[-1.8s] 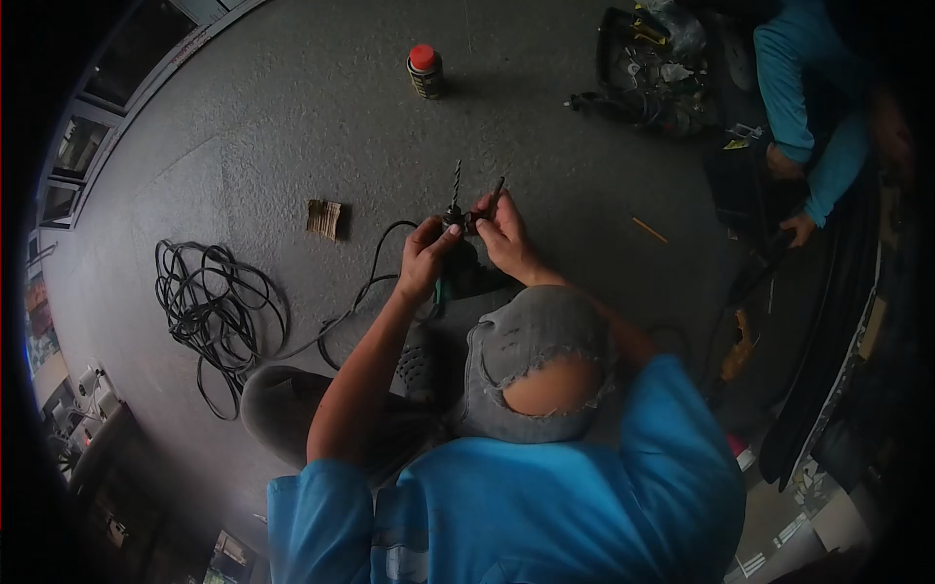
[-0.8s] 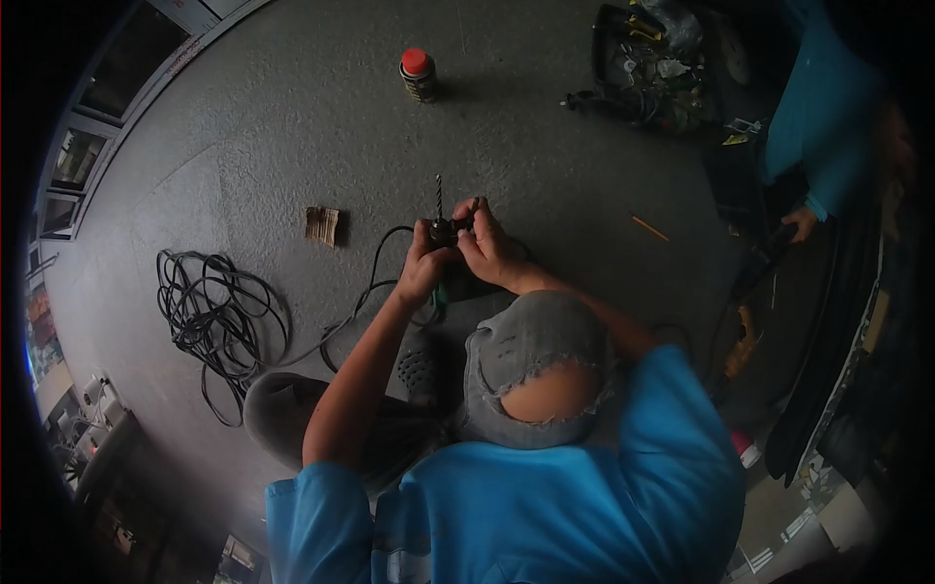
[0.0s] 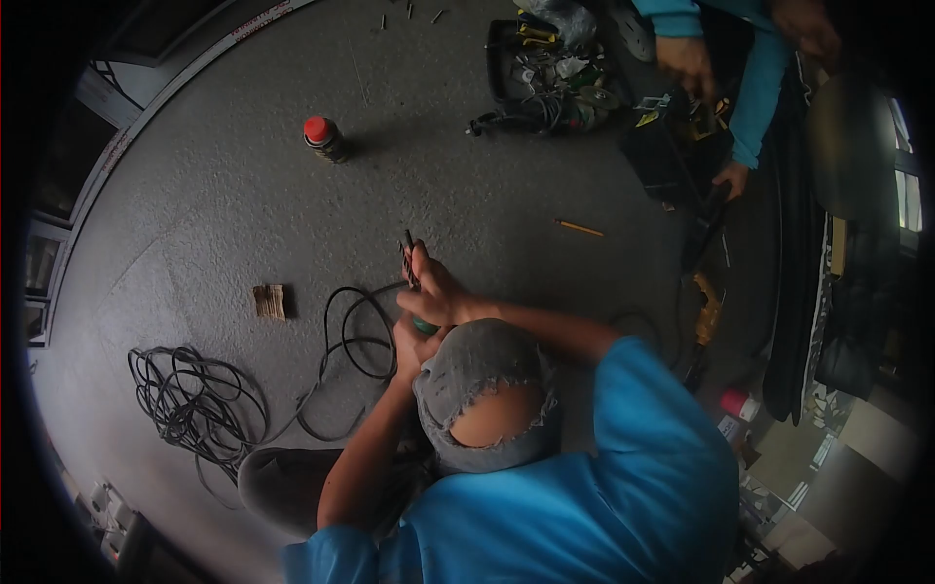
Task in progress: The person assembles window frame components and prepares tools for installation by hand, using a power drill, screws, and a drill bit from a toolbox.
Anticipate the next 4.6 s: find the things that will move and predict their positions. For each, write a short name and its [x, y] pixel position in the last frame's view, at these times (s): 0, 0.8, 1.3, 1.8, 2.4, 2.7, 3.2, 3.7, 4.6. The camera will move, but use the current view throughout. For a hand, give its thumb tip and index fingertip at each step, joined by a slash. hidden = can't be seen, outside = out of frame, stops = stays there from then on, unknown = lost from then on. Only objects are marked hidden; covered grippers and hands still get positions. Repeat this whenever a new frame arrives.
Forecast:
green corded power drill: [424, 324] [335, 337] [247, 446] hidden outside outside hidden hidden [49, 348]
metal twist drill bit: [405, 263] [254, 252] [133, 388] hidden hidden hidden hidden hidden [46, 331]
left hand: [451, 323]/[433, 311] [312, 298]/[320, 301] [187, 398]/[203, 389] unknown
right hand: [404, 295]/[413, 264] [488, 96]/[497, 97] [361, 346]/[329, 274] unknown

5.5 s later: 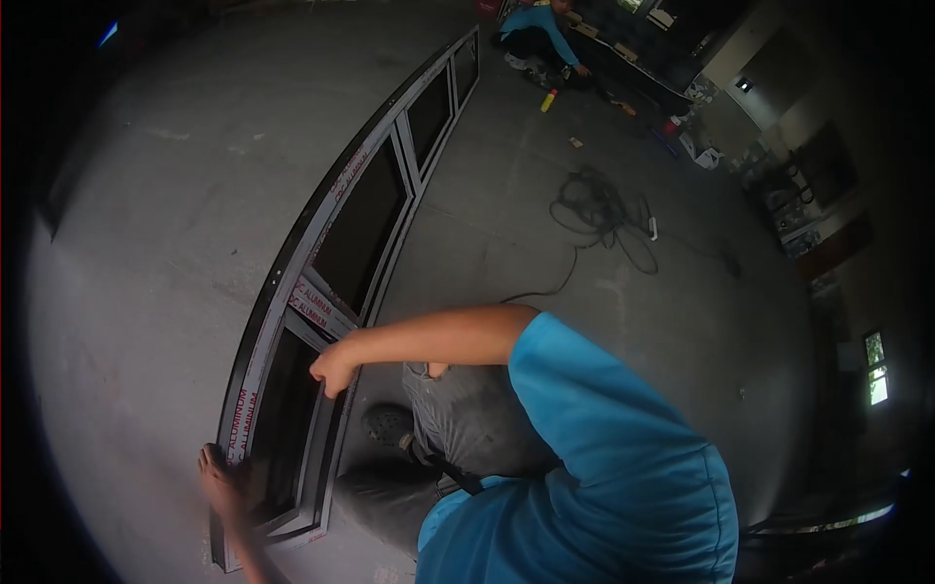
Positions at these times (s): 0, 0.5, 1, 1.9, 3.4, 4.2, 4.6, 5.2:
green corded power drill: hidden hidden hidden hidden [448, 367] [447, 369] [496, 350] [573, 270]
metal twist drill bit: hidden hidden hidden hidden [450, 316] [453, 319] [473, 288] [527, 204]
left hand: [239, 464]/[219, 454] [238, 463]/[213, 455] [239, 461]/[219, 461] [240, 473]/[207, 451] [244, 462]/[216, 455] [236, 455]/[213, 453] [315, 425]/[285, 409] [533, 222]/[541, 238]
right hand: [334, 399]/[323, 381] [367, 515]/[351, 506] [313, 569]/[304, 555] [462, 434]/[477, 357] [458, 382]/[465, 354] [450, 403]/[461, 354] [506, 365]/[497, 325] [595, 297]/[589, 258]

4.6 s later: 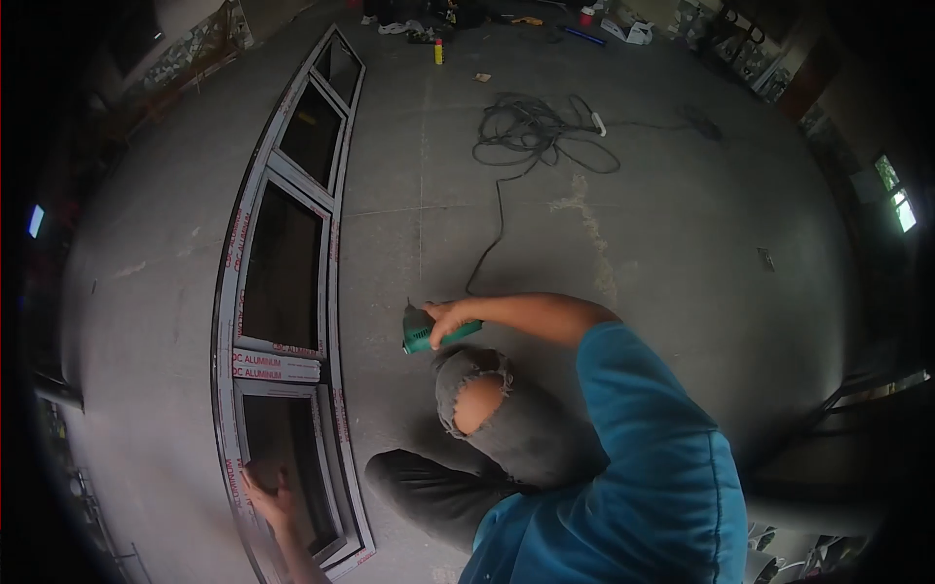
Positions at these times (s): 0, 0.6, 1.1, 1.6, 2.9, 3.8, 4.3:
green corded power drill: [430, 336] [418, 235] [582, 6] outside outside outside outside
metal twist drill bit: [380, 285] [336, 197] outside outside outside [446, 2] [461, 1]
left hand: [279, 470]/[249, 466] [360, 207]/[370, 220] outside outside outside outside [468, 0]/[469, 2]
right hand: [439, 350]/[427, 308] [463, 250]/[440, 209] [630, 53]/[606, 47] outside outside [438, 29]/[438, 31] [429, 40]/[428, 40]

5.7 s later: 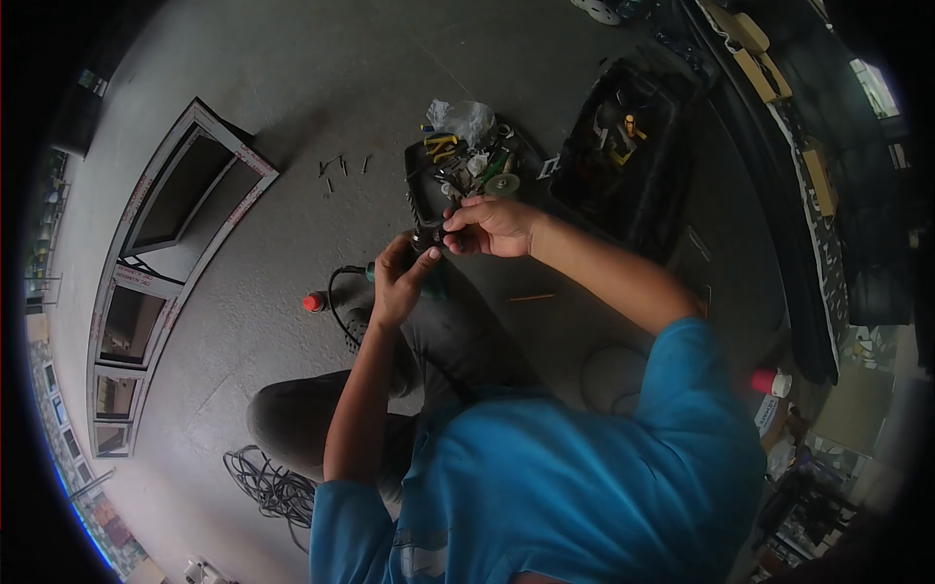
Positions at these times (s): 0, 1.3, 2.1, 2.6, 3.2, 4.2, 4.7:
green corded power drill: [424, 272] [423, 271] [426, 269] [415, 274] [392, 287] [385, 306] [394, 286]
metal twist drill bit: [413, 209] [400, 180] [414, 190] [422, 150] hidden hidden hidden
metal chuck key: [447, 223] [433, 257] [432, 196] [440, 130] hidden hidden hidden
left hand: [437, 250]/[434, 239] [438, 235]/[426, 218] [447, 234]/[421, 230] [423, 247]/[412, 240] [405, 262]/[394, 272] [354, 229]/[346, 252] [364, 220]/[365, 242]
right hand: [449, 222]/[451, 218] [435, 255]/[435, 244] [417, 220]/[411, 218] [416, 147]/[417, 153] [428, 199]/[448, 180] [404, 369]/[386, 298] [407, 330]/[404, 295]

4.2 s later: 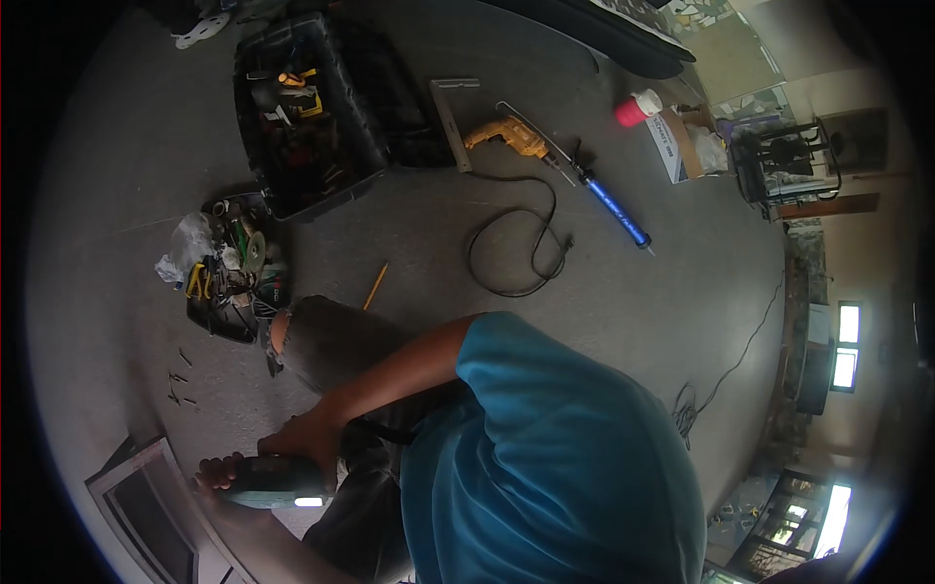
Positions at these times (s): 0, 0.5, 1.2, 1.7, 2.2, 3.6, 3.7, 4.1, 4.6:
green corded power drill: [273, 480] [261, 459] [277, 467] [279, 478] [286, 465] [280, 473] stops
left hand: [197, 475]/[215, 487] [193, 459]/[212, 467] [213, 464]/[223, 468] [217, 474]/[227, 477] [220, 460]/[230, 459] [222, 469]/[230, 468] stops
right hand: [337, 496]/[272, 467] [309, 464]/[278, 447] [330, 472]/[272, 434] [334, 482]/[268, 445] [323, 461]/[278, 444] [314, 470]/[270, 453] [317, 467]/[278, 454] [319, 465]/[285, 453] [332, 472]/[283, 458]

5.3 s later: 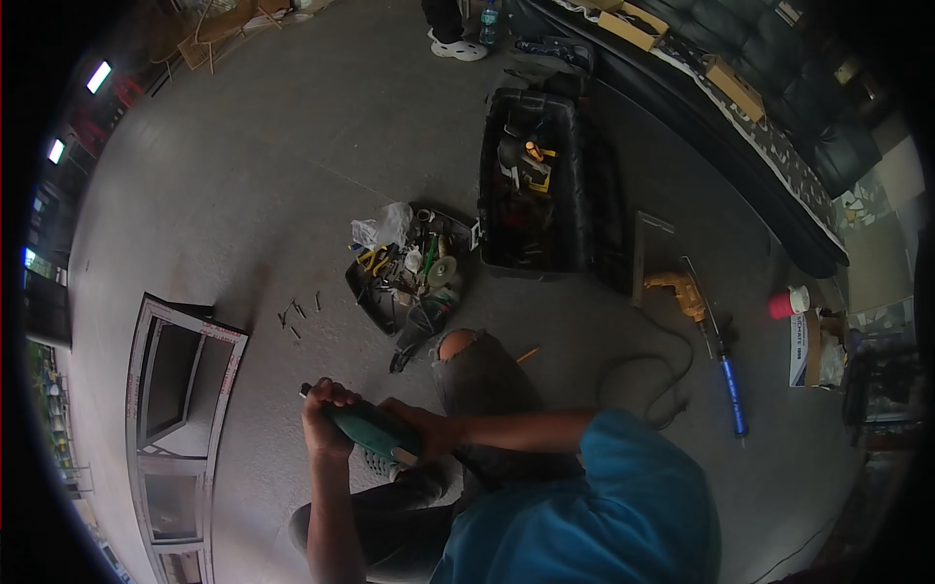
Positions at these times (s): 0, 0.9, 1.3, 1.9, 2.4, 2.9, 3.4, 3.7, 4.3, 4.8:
right hand: [407, 475]/[374, 417] [399, 463]/[376, 427] [398, 463]/[376, 419] [403, 460]/[379, 432] [420, 482]/[377, 431] [409, 471]/[385, 438] [403, 470]/[378, 420] [402, 470]/[376, 414] [404, 466]/[385, 437] [400, 463]/[383, 436]

